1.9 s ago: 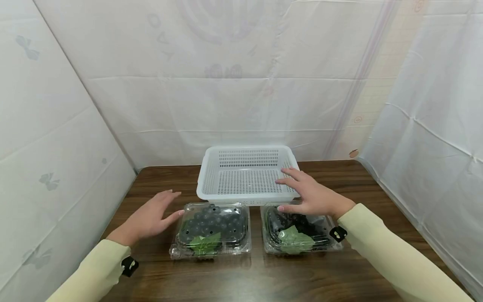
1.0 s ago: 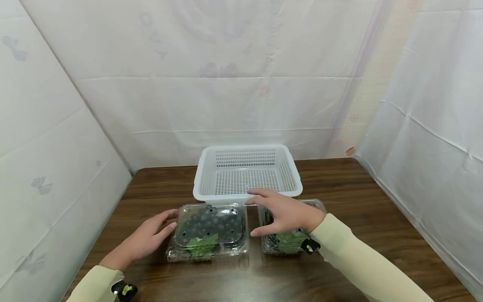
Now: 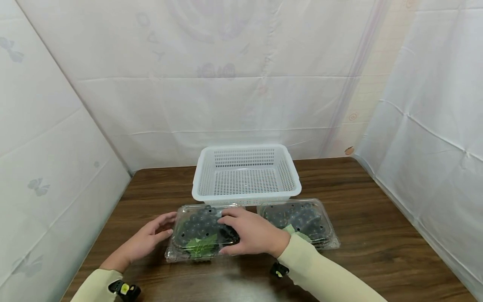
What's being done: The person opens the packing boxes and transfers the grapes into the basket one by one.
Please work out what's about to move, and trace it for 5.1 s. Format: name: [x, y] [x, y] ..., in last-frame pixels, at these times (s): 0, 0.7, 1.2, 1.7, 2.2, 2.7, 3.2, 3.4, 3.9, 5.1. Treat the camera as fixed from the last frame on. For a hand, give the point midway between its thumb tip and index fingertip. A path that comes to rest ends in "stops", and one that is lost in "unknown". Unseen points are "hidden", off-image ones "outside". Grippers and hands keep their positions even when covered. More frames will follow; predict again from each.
right hand: [213, 237] [207, 240] [203, 242] [194, 244] [181, 247] [178, 245] [175, 243] [176, 242] [177, 243] [210, 243]

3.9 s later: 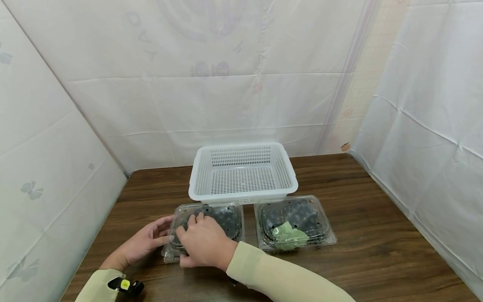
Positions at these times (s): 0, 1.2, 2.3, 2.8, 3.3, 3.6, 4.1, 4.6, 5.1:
clear plastic clamshell box: [205, 232] [204, 231] [205, 231] [205, 231] [204, 231] [204, 231] [197, 233] [185, 235] [182, 230]
bunch of dark grapes with green leaf: [207, 226] [207, 226] [207, 226] [207, 226] [207, 226] [207, 226] [196, 237] [186, 240] [179, 236]
left hand: [169, 227] [169, 227] [170, 227] [170, 227] [170, 226] [170, 227] [160, 228] [154, 224] [149, 218]
right hand: [174, 243] [208, 243] [223, 242] [228, 243] [227, 242] [226, 240] [213, 234] [196, 223] [188, 205]

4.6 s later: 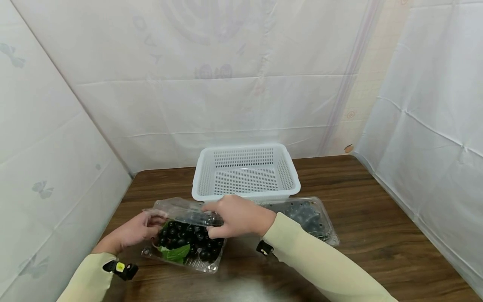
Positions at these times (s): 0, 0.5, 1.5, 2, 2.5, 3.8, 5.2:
clear plastic clamshell box: [187, 235] [184, 230] [169, 227] [169, 228] [169, 227] [165, 231] [169, 244]
bunch of dark grapes with green leaf: [189, 240] [182, 236] [163, 232] [163, 231] [163, 231] [158, 235] [150, 245]
left hand: [158, 223] [153, 218] [150, 202] [147, 198] [139, 214] [118, 237] [114, 238]
right hand: [198, 223] [191, 205] [191, 198] [191, 195] [184, 187] [183, 197] [201, 232]

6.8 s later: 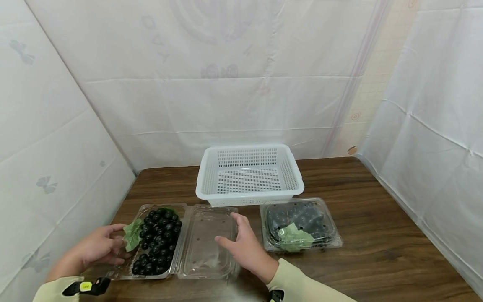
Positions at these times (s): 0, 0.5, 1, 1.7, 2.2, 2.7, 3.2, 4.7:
clear plastic clamshell box: [178, 242] [182, 241] [187, 240] [191, 240] [198, 240] stops
bunch of dark grapes with green leaf: [158, 241] [163, 239] [170, 238] [176, 238] [180, 237] stops
left hand: [117, 235] [122, 233] [130, 233] [137, 233] [142, 233] stops
right hand: [217, 225] [190, 233] [186, 236] [191, 237] [196, 237] [198, 239] [198, 231] [181, 225]

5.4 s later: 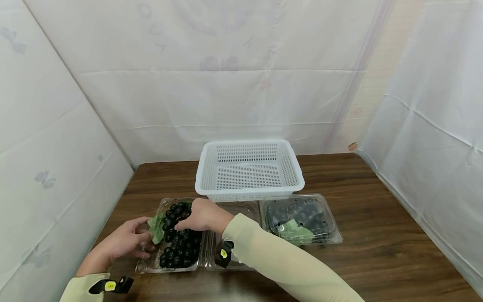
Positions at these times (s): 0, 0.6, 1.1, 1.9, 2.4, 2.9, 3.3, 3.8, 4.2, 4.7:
right hand: [179, 227] [171, 217] [167, 221] [172, 215] [174, 215] [174, 211] [175, 212] [173, 216] [170, 218] [173, 213]

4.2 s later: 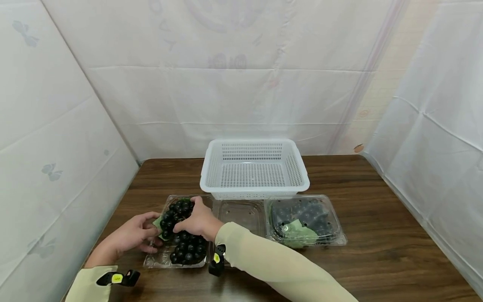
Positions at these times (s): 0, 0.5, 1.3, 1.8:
bunch of dark grapes with green leaf: [186, 231] [187, 228] [198, 203] [206, 186]
right hand: [175, 214] [177, 209] [190, 184] [201, 168]

